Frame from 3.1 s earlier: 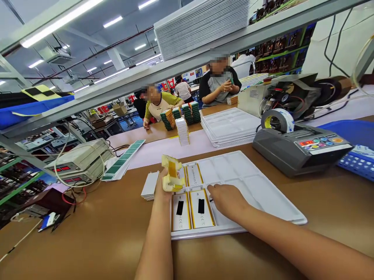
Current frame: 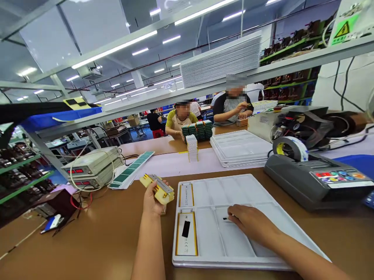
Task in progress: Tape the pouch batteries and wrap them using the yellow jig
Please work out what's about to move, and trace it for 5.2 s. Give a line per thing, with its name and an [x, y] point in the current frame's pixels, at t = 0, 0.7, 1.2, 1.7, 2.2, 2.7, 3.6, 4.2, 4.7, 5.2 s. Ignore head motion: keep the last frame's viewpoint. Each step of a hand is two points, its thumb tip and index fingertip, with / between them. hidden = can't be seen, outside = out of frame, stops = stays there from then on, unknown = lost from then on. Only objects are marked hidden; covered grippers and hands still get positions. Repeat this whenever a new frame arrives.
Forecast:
yellow jig: [158, 191] [160, 186] [171, 183] [181, 192] [184, 192] [182, 194] [185, 205] [176, 199] stops
thin black pick tool: [226, 219] [227, 216] [229, 212] [233, 213] [218, 219] [211, 228] [206, 204] [204, 193] [203, 194] [209, 196]
white pouch battery: [161, 185] hidden hidden [156, 195] stops
white pouch battery with black tape: [186, 232] [186, 232] [186, 232] [186, 232] [186, 232] [186, 232] [179, 197] [171, 198] [171, 199] [168, 197]
white pouch battery: [186, 194] [186, 194] [186, 194] [186, 194] [186, 194] [186, 194] [186, 194] [186, 194] [188, 195] [178, 178]
left hand: [158, 181]/[159, 178] [164, 191]/[158, 185] [172, 179]/[168, 175] [179, 186]/[179, 185] [180, 188]/[185, 187] [178, 189]/[184, 188] [173, 187]/[185, 183] [167, 184]/[178, 186] [167, 186]/[178, 188] [164, 187]/[176, 183]
right hand: [231, 214]/[231, 219] [233, 213]/[234, 218] [233, 213]/[232, 214] [237, 216]/[233, 213] [222, 213]/[223, 218] [209, 222]/[214, 229] [192, 187]/[195, 190] [205, 190]/[206, 190] [196, 187]/[202, 194] [190, 174]/[191, 179]

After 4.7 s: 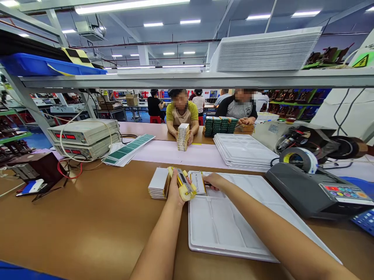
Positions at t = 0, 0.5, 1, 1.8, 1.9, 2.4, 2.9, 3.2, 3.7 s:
yellow jig: [183, 185] [186, 185] [183, 184] [167, 165] [164, 167] [167, 170] [196, 172] [192, 171] [180, 165]
thin black pick tool: [207, 184] [216, 187] [227, 190] [238, 201] [240, 200] [240, 199] [258, 197] [257, 195] [260, 187]
white pouch battery: [198, 183] [196, 163] [183, 177] hidden hidden hidden [156, 173] stops
white plastic compartment tray: [245, 212] [245, 212] [245, 212] [245, 212] [245, 212] [245, 212] [245, 212] [251, 209] [256, 200]
left hand: [175, 169]/[185, 174] [173, 170]/[185, 168] [171, 172]/[183, 165] [177, 165]/[170, 158] [171, 171]/[164, 161] [171, 169]/[164, 164] [197, 165]/[196, 164] [190, 164]/[194, 163] [172, 159]/[184, 157]
right hand: [202, 177]/[206, 184] [202, 162]/[202, 167] [227, 185]/[231, 192] [242, 200]/[242, 204] [242, 200]/[242, 204] [243, 201]/[242, 203] [267, 201]/[259, 197] [264, 199]/[260, 198] [267, 187]/[263, 189]

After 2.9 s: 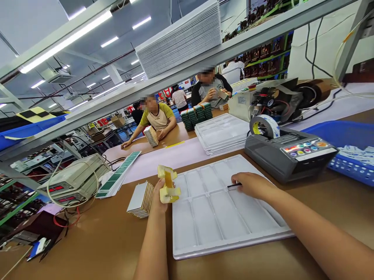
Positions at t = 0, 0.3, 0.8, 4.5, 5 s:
yellow jig: [168, 185] [162, 186] [137, 193] hidden hidden
thin black pick tool: [234, 185] [234, 183] [230, 176] hidden hidden
white plastic compartment tray: [227, 202] [227, 203] [224, 194] [150, 46] [145, 42]
left hand: [164, 179]/[167, 176] [157, 181]/[164, 177] [128, 190]/[138, 184] unknown
right hand: [242, 187]/[235, 185] [241, 184]/[238, 185] [236, 175]/[235, 177] [157, 44]/[160, 42] [167, 110]/[166, 111]

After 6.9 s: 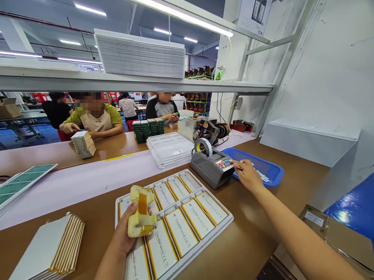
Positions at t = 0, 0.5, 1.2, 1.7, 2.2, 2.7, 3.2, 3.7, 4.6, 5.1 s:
thin black pick tool: [253, 183] [251, 186] [224, 190] [207, 192] hidden hidden hidden [197, 211] [232, 188] [248, 178]
white-backed tape strip: hidden [228, 177] [217, 206] [212, 208] stops
white-backed tape strip: hidden hidden hidden hidden hidden [232, 173] [228, 176] [202, 222] [199, 219] [199, 219]
right hand: [234, 164]/[230, 161] [239, 177]/[235, 180] [220, 205]/[219, 202] [213, 212]/[204, 194] [229, 177]/[224, 171] [232, 165]/[229, 161] [231, 173]/[232, 182] [202, 225]/[198, 213] [234, 163]/[231, 162] [236, 171]/[236, 176]

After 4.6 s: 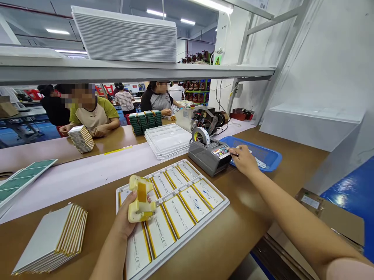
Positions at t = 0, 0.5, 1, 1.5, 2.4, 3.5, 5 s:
yellow jig: [141, 200] [141, 201] [142, 200] [141, 200] [140, 201] [128, 202] [131, 200]
thin black pick tool: [228, 176] [244, 165] [190, 207] [176, 199] [247, 164] hidden hidden
white-backed tape strip: hidden [228, 163] [185, 219] [178, 227] stops
white-backed tape strip: hidden hidden hidden hidden [227, 164] [160, 236] [159, 243]
right hand: [231, 151]/[228, 150] [233, 159]/[233, 164] [189, 212]/[189, 209] [176, 207]/[173, 199] [237, 159]/[234, 159] [158, 230]/[154, 214] unknown

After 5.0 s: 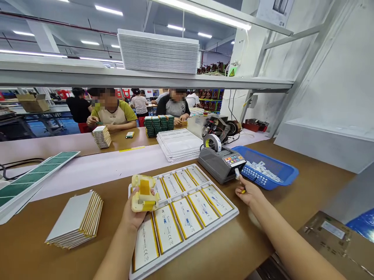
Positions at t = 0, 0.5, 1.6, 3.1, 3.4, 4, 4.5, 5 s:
yellow jig: [144, 194] [129, 198] [129, 198] [133, 196] [132, 197] [133, 196] [133, 195] [134, 193]
thin black pick tool: hidden [159, 221] [147, 225] [152, 224] [159, 220] [174, 207] [172, 210] [191, 199]
white-backed tape strip: hidden [156, 237] [147, 243] stops
left hand: [141, 189]/[147, 184] [124, 193]/[131, 185] [122, 194]/[130, 187] [125, 192]/[133, 185] [126, 192]/[134, 186] [126, 191]/[134, 186] [127, 190]/[134, 184] [127, 189]/[135, 182]

